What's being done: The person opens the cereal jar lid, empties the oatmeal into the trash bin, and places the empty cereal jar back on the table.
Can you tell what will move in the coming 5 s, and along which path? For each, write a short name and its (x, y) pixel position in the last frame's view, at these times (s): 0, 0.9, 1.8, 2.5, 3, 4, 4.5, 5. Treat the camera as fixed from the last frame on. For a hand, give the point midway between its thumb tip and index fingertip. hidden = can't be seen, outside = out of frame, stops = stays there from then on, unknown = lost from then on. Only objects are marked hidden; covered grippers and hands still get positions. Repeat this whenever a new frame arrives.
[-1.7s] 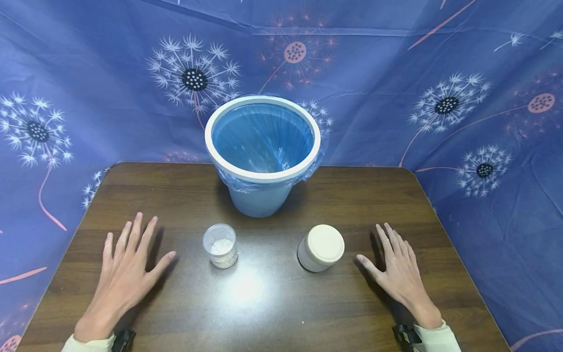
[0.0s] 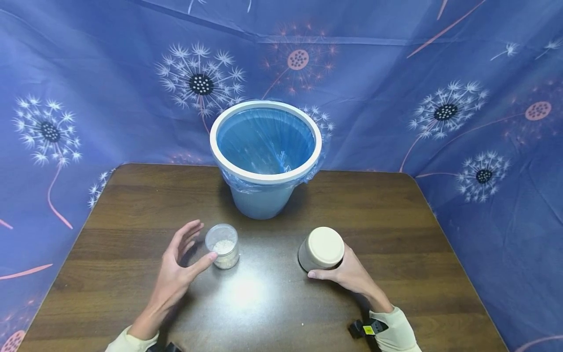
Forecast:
clear plastic oatmeal jar: (318, 254) (318, 253) (321, 254) (316, 259) (313, 262) (313, 265) (313, 265) (310, 260)
round cream jar lid: (326, 244) (321, 241) (318, 240) (307, 245) (303, 249) (303, 252) (304, 252) (303, 245)
left hand: (209, 238) (238, 241) (261, 240) (304, 251) (319, 251) (328, 255) (330, 254) (327, 244)
right hand: (320, 256) (318, 254) (319, 253) (311, 259) (307, 263) (302, 264) (304, 266) (302, 255)

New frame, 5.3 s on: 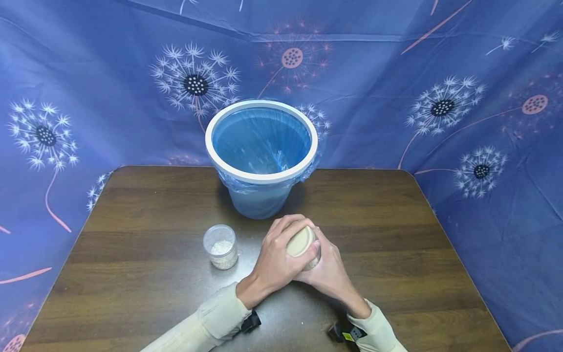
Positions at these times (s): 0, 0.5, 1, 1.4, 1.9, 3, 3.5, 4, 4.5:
round cream jar lid: (299, 241) (299, 245) (298, 247) (296, 250) (295, 250) (294, 244) (297, 248) (294, 254) (291, 255)
left hand: (322, 237) (322, 244) (317, 259) (317, 261) (317, 254) (313, 235) (311, 262) (304, 266) (308, 263)
right hand: (300, 249) (301, 254) (305, 262) (303, 262) (302, 259) (299, 254) (302, 259) (300, 261) (300, 263)

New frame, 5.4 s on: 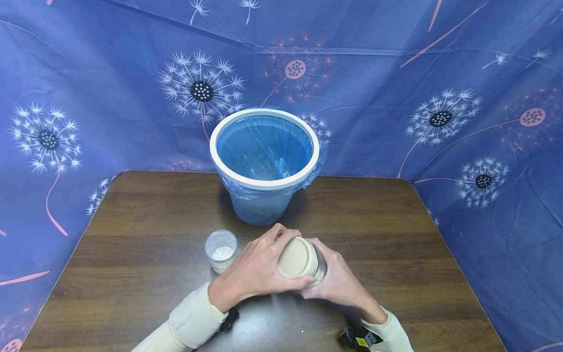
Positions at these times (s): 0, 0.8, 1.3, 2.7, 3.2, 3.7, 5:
clear plastic oatmeal jar: (312, 267) (313, 262) (316, 261) (329, 252) (331, 248) stops
round cream jar lid: (295, 257) (292, 252) (289, 250) (282, 258) (280, 260) stops
left hand: (312, 262) (308, 255) (304, 252) (298, 258) (295, 262) (292, 265) (292, 269)
right hand: (302, 270) (301, 265) (307, 265) (326, 258) (328, 255) stops

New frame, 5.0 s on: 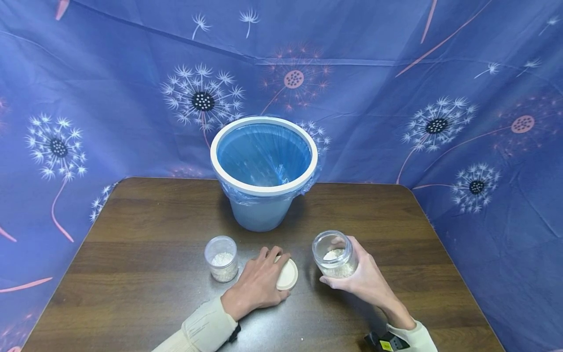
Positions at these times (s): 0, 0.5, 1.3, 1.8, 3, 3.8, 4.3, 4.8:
clear plastic oatmeal jar: (335, 255) (334, 256) (339, 253) (340, 253) (349, 201) (337, 156) (326, 149) (318, 144)
left hand: (294, 277) (295, 277) (296, 268) (252, 236) (206, 173) (216, 147) stops
right hand: (333, 261) (332, 261) (337, 259) (339, 258) (349, 203) (338, 157) (329, 150) (320, 145)

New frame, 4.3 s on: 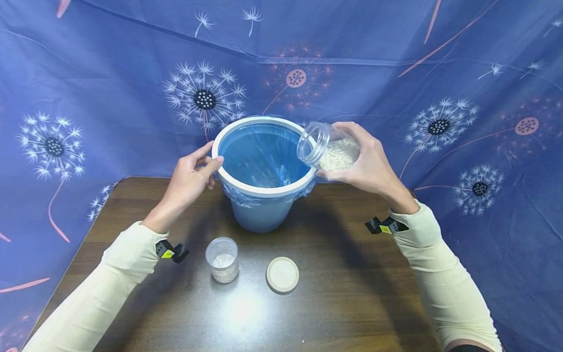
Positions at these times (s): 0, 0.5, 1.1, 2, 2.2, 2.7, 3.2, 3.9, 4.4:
clear plastic oatmeal jar: (329, 149) (321, 143) (317, 139) (314, 143) (314, 144) (314, 144) (313, 144) stops
right hand: (331, 150) (323, 144) (319, 141) (317, 145) stops

